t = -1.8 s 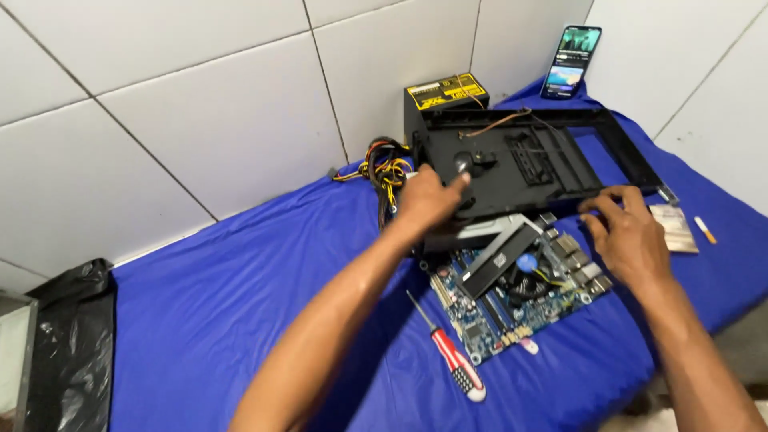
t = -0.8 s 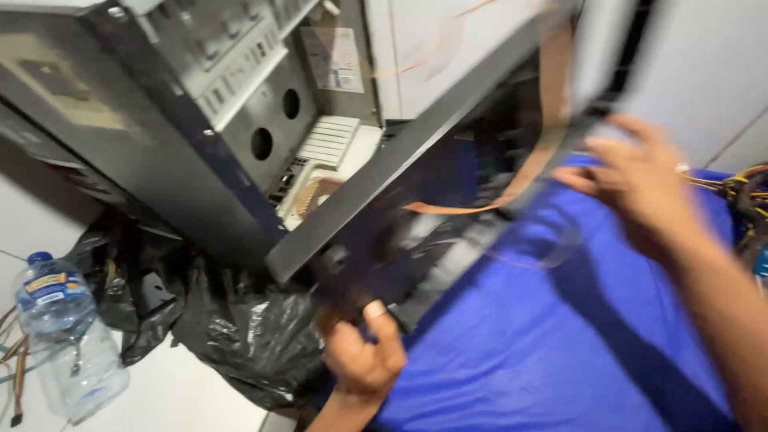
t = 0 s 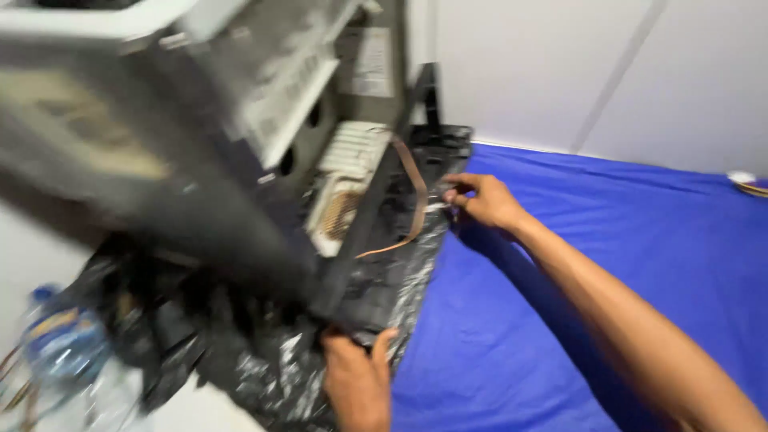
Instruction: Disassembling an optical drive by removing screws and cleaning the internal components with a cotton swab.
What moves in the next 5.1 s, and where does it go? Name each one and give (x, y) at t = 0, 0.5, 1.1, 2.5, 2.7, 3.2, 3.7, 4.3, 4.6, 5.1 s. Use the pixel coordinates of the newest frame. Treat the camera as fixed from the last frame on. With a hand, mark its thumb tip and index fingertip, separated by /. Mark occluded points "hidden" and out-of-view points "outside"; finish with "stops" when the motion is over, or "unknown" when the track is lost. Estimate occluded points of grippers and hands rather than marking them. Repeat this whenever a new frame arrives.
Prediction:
silver optical drive: outside outside outside (613, 285) (615, 289) (647, 302) stops
small silver screw: hidden hidden hidden hidden hidden (726, 347) (726, 347) (726, 347) (739, 346) (746, 343)
left hand: (395, 335)/(341, 336) (587, 377)/(607, 355) outside (525, 296)/(559, 254) (506, 287)/(556, 251) (556, 297)/(557, 254) (587, 303)/(583, 251) stops
right hand: (447, 199)/(442, 184) outside outside (681, 337)/(653, 295) outside outside outside outside outside outside

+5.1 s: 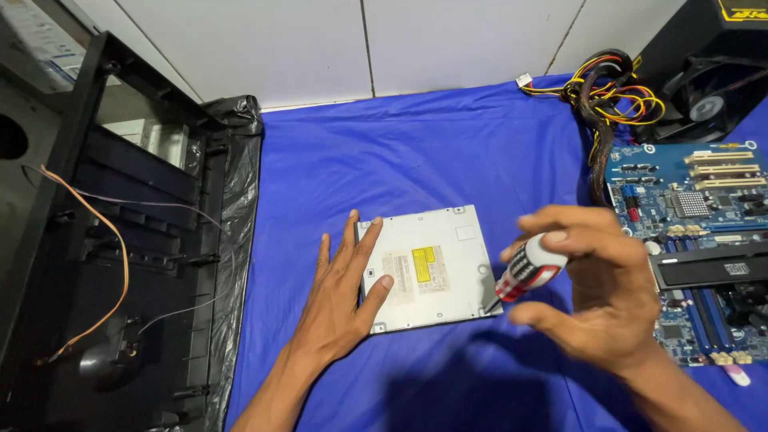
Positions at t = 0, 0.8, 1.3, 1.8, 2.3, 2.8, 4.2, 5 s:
red and white screwdriver: (521, 276) (520, 283) (524, 279) (527, 269) (525, 272) (529, 277) (528, 265) (543, 235)
small silver screw: (485, 311) (489, 315) (489, 319) (497, 317) (495, 314) (498, 315) (502, 321) (511, 292)
left hand: (389, 276)/(378, 219) (389, 278)/(378, 221) (440, 322)/(460, 288) (452, 326)/(479, 300) (453, 326)/(479, 300) (455, 325)/(479, 300) (455, 329)/(481, 299) (441, 305)/(411, 224)
right hand: (520, 304)/(559, 244) (514, 296)/(533, 249) (517, 275)/(533, 227) (552, 264)/(547, 206) (525, 273)/(541, 214) (550, 289)/(545, 224) (524, 263)/(544, 200) (562, 235)/(566, 163)

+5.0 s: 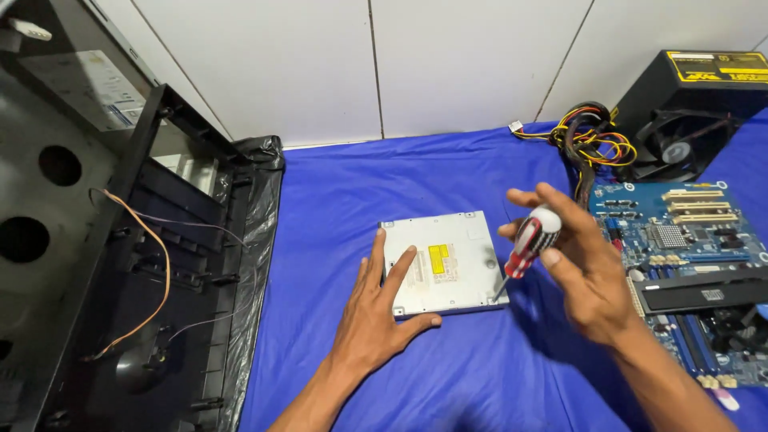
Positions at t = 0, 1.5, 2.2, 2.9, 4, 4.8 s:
red and white screwdriver: (523, 254) (507, 261) (522, 261) (537, 255) (531, 251) (553, 246)
small silver screw: (494, 300) (481, 308) (490, 305) (504, 294) (505, 294) hidden
left hand: (439, 325)/(412, 248) (440, 323)/(392, 249) (449, 320)/(442, 276) (471, 312)/(482, 297) (488, 308)/(486, 294) (492, 292)/(494, 296)
right hand: (539, 254)/(539, 194) (509, 249)/(520, 194) (522, 255)/(539, 201) (542, 251)/(562, 211) (536, 264)/(560, 208) (566, 223)/(590, 187)

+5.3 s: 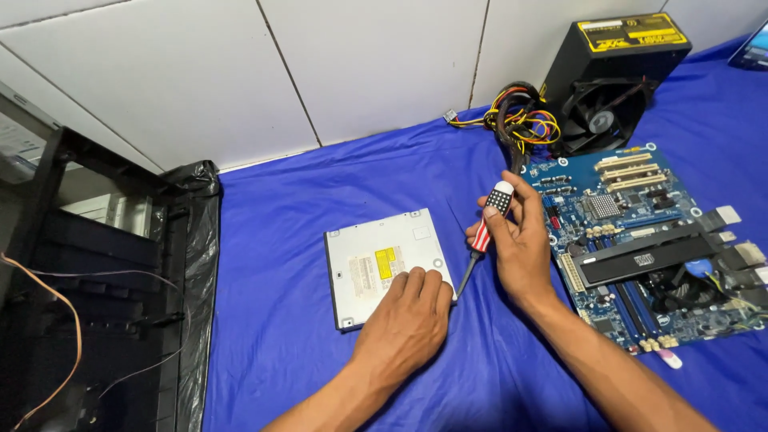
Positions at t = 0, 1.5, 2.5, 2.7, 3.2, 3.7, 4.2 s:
left hand: (437, 299)/(436, 301) (437, 293)/(435, 298) (438, 300)/(436, 302) (437, 295)/(434, 300) (438, 303)/(437, 306) (426, 282)/(427, 278) (285, 254)/(289, 245)

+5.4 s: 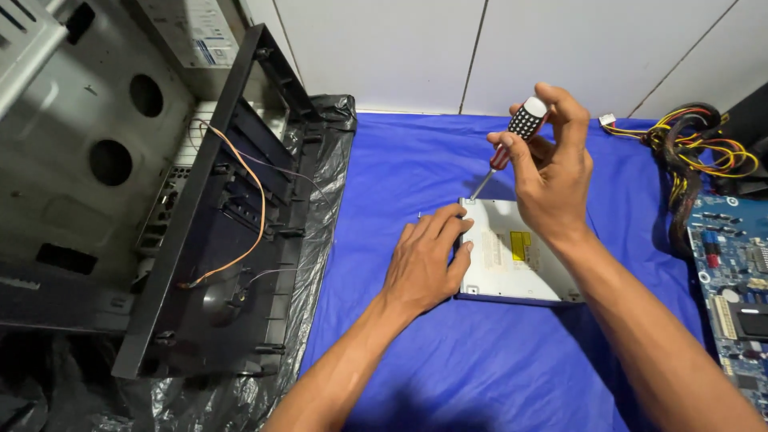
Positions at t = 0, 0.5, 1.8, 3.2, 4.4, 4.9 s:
right hand: (511, 132)/(549, 90) (505, 139)/(541, 94) (503, 122)/(502, 96) (516, 112)/(507, 69) (511, 118)/(501, 75) (499, 114)/(502, 84)

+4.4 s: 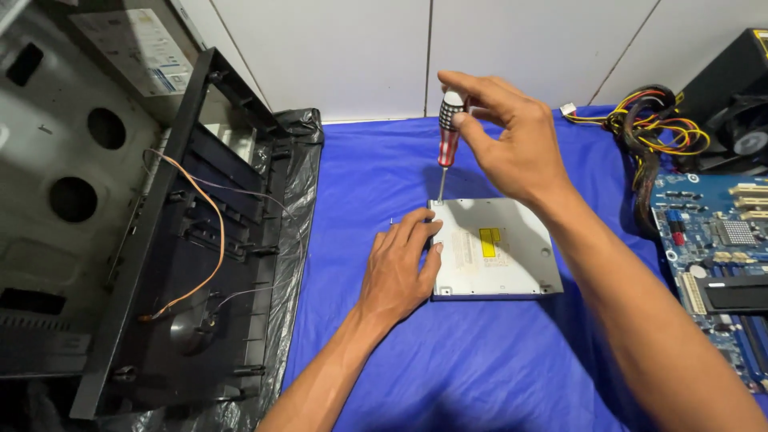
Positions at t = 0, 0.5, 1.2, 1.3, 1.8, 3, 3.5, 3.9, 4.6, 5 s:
red and white screwdriver: (448, 144) (452, 147) (445, 144) (444, 147) (445, 146) (586, 195) (570, 236) stops
left hand: (436, 247)/(438, 227) (435, 250)/(443, 216) (434, 249)/(443, 216) (435, 249)/(442, 217) (434, 249)/(441, 217) (441, 241)/(446, 217) (434, 203)/(435, 195) (436, 206)/(433, 196) (439, 206)/(443, 194) (435, 202)/(438, 195)
right hand: (457, 119)/(440, 78) (444, 116)/(442, 87) (454, 110)/(435, 77) (435, 120)/(432, 83) (444, 117)/(434, 81) (576, 180)/(563, 167) (547, 234)/(548, 215) stops

